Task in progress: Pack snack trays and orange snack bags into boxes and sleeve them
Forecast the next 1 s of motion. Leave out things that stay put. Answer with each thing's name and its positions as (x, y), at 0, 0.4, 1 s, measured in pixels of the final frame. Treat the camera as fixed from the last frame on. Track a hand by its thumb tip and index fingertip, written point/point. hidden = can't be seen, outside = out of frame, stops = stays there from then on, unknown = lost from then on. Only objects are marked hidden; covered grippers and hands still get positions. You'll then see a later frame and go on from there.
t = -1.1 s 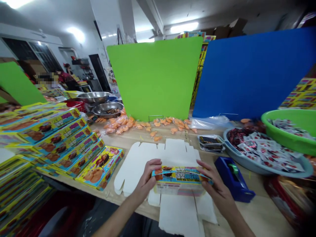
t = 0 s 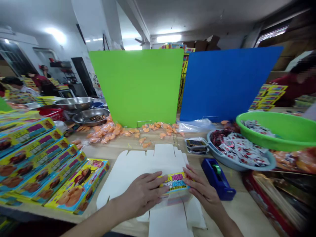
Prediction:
left hand: (158, 199)/(168, 189) (158, 193)/(168, 185) (159, 192)/(168, 183)
right hand: (190, 187)/(183, 179) (229, 180)/(226, 176) (225, 182)/(228, 186)

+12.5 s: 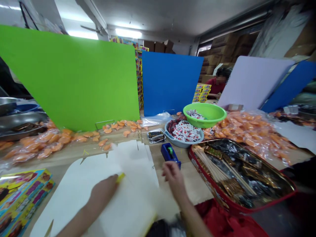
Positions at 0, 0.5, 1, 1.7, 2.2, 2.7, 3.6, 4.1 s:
yellow snack box with white interior: (133, 191) (116, 169) (116, 170) (117, 169) (118, 169) (118, 170) (116, 166) (121, 168)
wrapped wooden skewers: hidden hidden (215, 155) (214, 151) (223, 151) (196, 146) (131, 196) (119, 181)
wrapped wooden skewers: hidden hidden hidden hidden (217, 168) (206, 160) (177, 144) (151, 168)
left hand: (113, 183)/(116, 181) (99, 175)/(99, 170) (98, 174)/(98, 170) (98, 174)/(97, 170) (98, 174)/(98, 170) (98, 173)/(98, 170) (140, 189)/(138, 175) (113, 171)/(109, 167)

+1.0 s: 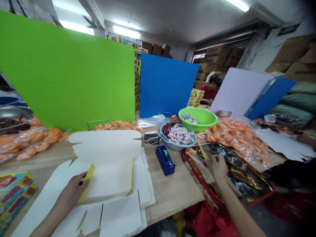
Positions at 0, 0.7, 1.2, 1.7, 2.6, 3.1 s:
wrapped wooden skewers: (206, 158) (206, 154) (214, 155) (190, 149) (125, 201) (111, 185)
wrapped wooden skewers: hidden hidden (209, 170) (199, 164) (174, 147) (145, 171)
left hand: (88, 177)/(88, 173) (89, 177)/(88, 173) (89, 177)/(88, 174) (89, 176)/(88, 173) (135, 193)/(133, 178) (105, 174)/(101, 169)
right hand: (213, 156)/(213, 158) (213, 153)/(212, 152) (217, 146)/(217, 149) (194, 141)/(184, 146) (170, 146)/(168, 152) (154, 165)/(151, 160)

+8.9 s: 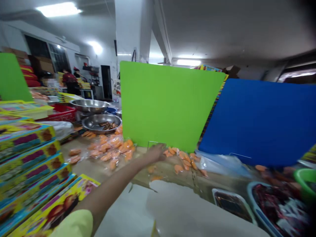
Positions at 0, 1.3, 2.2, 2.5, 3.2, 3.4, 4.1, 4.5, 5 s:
yellow snack box with white interior: (193, 217) (193, 217) outside outside outside outside outside outside outside
clear strip bag of orange snacks: (163, 157) outside hidden hidden hidden hidden hidden hidden hidden
clear bag of orange snacks: (126, 149) (126, 158) outside outside outside outside hidden hidden hidden
left hand: (164, 158)/(168, 150) (125, 153)/(126, 157) (158, 230)/(154, 213) outside (161, 221)/(159, 198) outside/(164, 216) outside outside outside

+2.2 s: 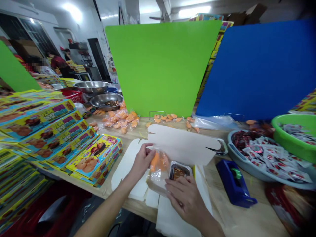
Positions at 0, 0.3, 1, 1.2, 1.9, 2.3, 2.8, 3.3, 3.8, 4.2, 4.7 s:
yellow snack box with white interior: (175, 165) (177, 167) (175, 167) (174, 171) (173, 184) (171, 185) (174, 170) (173, 166) stops
foil tray of brown snacks: (180, 175) (181, 185) (181, 184) (181, 184) hidden hidden hidden hidden hidden hidden hidden
clear bag of orange snacks: (159, 165) (164, 175) (162, 173) (162, 173) hidden hidden hidden hidden hidden hidden hidden
left hand: (154, 150)/(153, 145) (170, 166)/(172, 162) (156, 146)/(156, 139) (160, 158)/(159, 146) (151, 192)/(159, 167) (149, 187)/(159, 175) (159, 170)/(161, 166) (159, 159)/(161, 160) (159, 158)/(160, 157) (150, 150)/(142, 157) (151, 155)/(145, 163)
right hand: (171, 192)/(165, 188) (191, 179)/(185, 174) (203, 159)/(203, 155) (200, 169)/(197, 161) (192, 193)/(194, 177) (194, 214)/(191, 189) (202, 169)/(196, 169) (205, 154)/(197, 153) (198, 170)/(194, 158) (192, 170)/(194, 161) (193, 171)/(194, 162)

